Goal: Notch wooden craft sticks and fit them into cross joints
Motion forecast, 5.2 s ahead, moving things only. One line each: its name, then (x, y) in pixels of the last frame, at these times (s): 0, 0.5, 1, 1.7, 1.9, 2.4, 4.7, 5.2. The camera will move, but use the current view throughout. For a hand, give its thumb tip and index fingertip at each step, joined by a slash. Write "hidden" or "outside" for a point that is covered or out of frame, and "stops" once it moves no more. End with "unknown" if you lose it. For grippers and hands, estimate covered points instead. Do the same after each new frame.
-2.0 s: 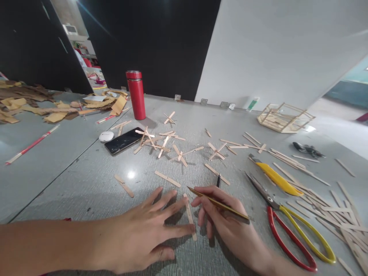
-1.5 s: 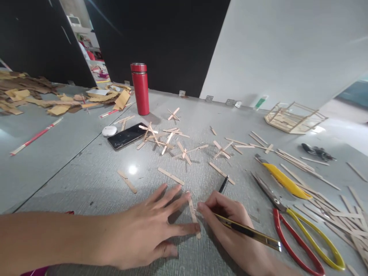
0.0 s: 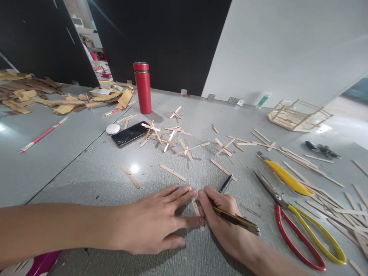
slim black and gold craft knife: (233, 218) (234, 222) (236, 222) (236, 221) (235, 222) (235, 222) (237, 172) (237, 172)
large yellow utility knife: (286, 176) (286, 176) (286, 176) (286, 176) (286, 176) (286, 176) (350, 205) (256, 206)
left hand: (188, 246)/(209, 221) (187, 241)/(207, 219) (187, 237)/(208, 219) (188, 237)/(206, 220) unknown
right hand: (198, 192)/(207, 212) (198, 194)/(207, 215) (199, 195)/(208, 217) (199, 193)/(207, 213) (198, 193)/(207, 213) (198, 196)/(208, 215) (290, 169)/(276, 166) (207, 185)/(211, 198)

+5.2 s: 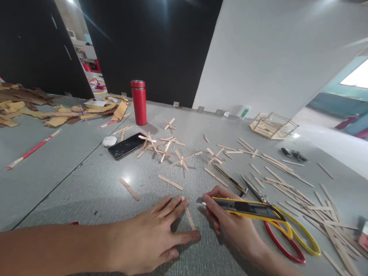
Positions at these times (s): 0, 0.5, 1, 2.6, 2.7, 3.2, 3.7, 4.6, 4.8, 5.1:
large yellow utility knife: (244, 209) (234, 232) (234, 230) (236, 225) (234, 224) (230, 224) (234, 225) (240, 227) (232, 231) (220, 220)
left hand: (181, 253)/(202, 234) (181, 252)/(204, 229) (183, 251)/(203, 229) (185, 246)/(201, 223) (184, 245)/(199, 225) (181, 246)/(197, 221) (181, 247)/(200, 223) (179, 240)/(197, 230) (179, 234)/(194, 228) (175, 232)/(189, 229)
right hand: (203, 192)/(206, 204) (194, 204)/(200, 223) (194, 204)/(199, 219) (190, 202)/(198, 218) (191, 202)/(196, 215) (190, 203)/(191, 216) unknown

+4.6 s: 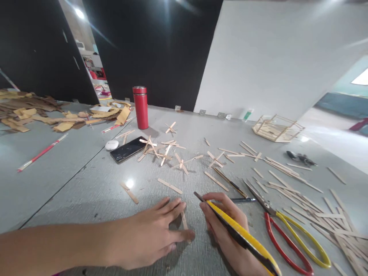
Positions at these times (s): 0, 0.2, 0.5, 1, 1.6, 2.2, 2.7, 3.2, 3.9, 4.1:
large yellow utility knife: (239, 234) (231, 237) (218, 226) (220, 220) (229, 223) (232, 215) (248, 213) (238, 211) (197, 201) (195, 201)
wooden craft stick: (185, 221) (183, 223) (183, 227) (174, 219) (183, 199) (179, 224) (180, 223) (190, 216) (186, 203) (185, 201)
notched wooden craft stick: (170, 186) (170, 186) (170, 186) (170, 186) (170, 186) (170, 186) (164, 181) (167, 182) stops
left hand: (176, 245)/(195, 235) (177, 240)/(192, 234) (173, 237)/(187, 235) (167, 235)/(167, 223) (180, 205)/(181, 209) (175, 211)/(171, 224) (180, 206)/(183, 208) (169, 227)/(194, 228) (175, 232)/(194, 213) (177, 234)/(196, 213)
right hand: (201, 203)/(202, 200) (201, 203)/(202, 192) (205, 203)/(204, 183) (204, 208)/(205, 182) (207, 195)/(203, 182) (205, 199)/(201, 185) (237, 225)/(235, 173) (227, 199)/(228, 191) (213, 216)/(196, 194) (209, 213)/(192, 193)

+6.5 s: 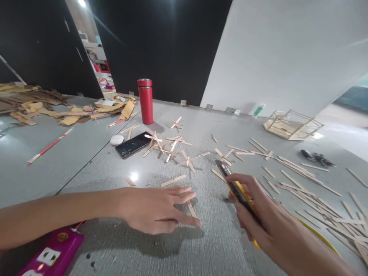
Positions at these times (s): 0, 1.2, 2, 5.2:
large yellow utility knife: hidden (255, 229) (247, 236) hidden
wooden craft stick: (191, 209) (194, 213) (194, 214) (197, 219)
left hand: (178, 226)/(204, 227) (184, 253)/(206, 234) (184, 254)/(206, 233) (189, 250)/(206, 225)

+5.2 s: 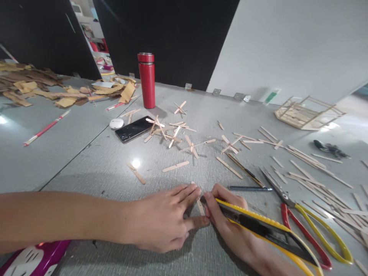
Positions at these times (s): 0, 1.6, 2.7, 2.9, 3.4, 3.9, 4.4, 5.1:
large yellow utility knife: hidden (264, 229) (260, 214) (256, 198) (261, 209) (263, 223) (258, 223) (262, 215)

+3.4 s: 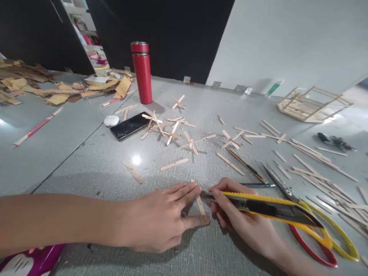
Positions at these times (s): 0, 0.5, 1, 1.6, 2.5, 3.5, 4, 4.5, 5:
large yellow utility knife: (266, 209) (268, 224) (263, 223) (267, 215) (267, 224) (265, 202) (266, 218) (268, 237) (274, 233)
left hand: (188, 235)/(211, 217) (189, 234)/(213, 216) (191, 231)/(216, 210) (193, 230)/(216, 215) (196, 232)/(214, 215) (195, 233)/(215, 219) (195, 237)/(214, 218) (193, 237)/(210, 215) (192, 236)/(213, 215)
right hand: (211, 190)/(215, 204) (209, 196)/(215, 209) (209, 193)/(211, 207) (210, 188)/(219, 208) (216, 199)/(217, 207) (209, 186)/(224, 205) unknown

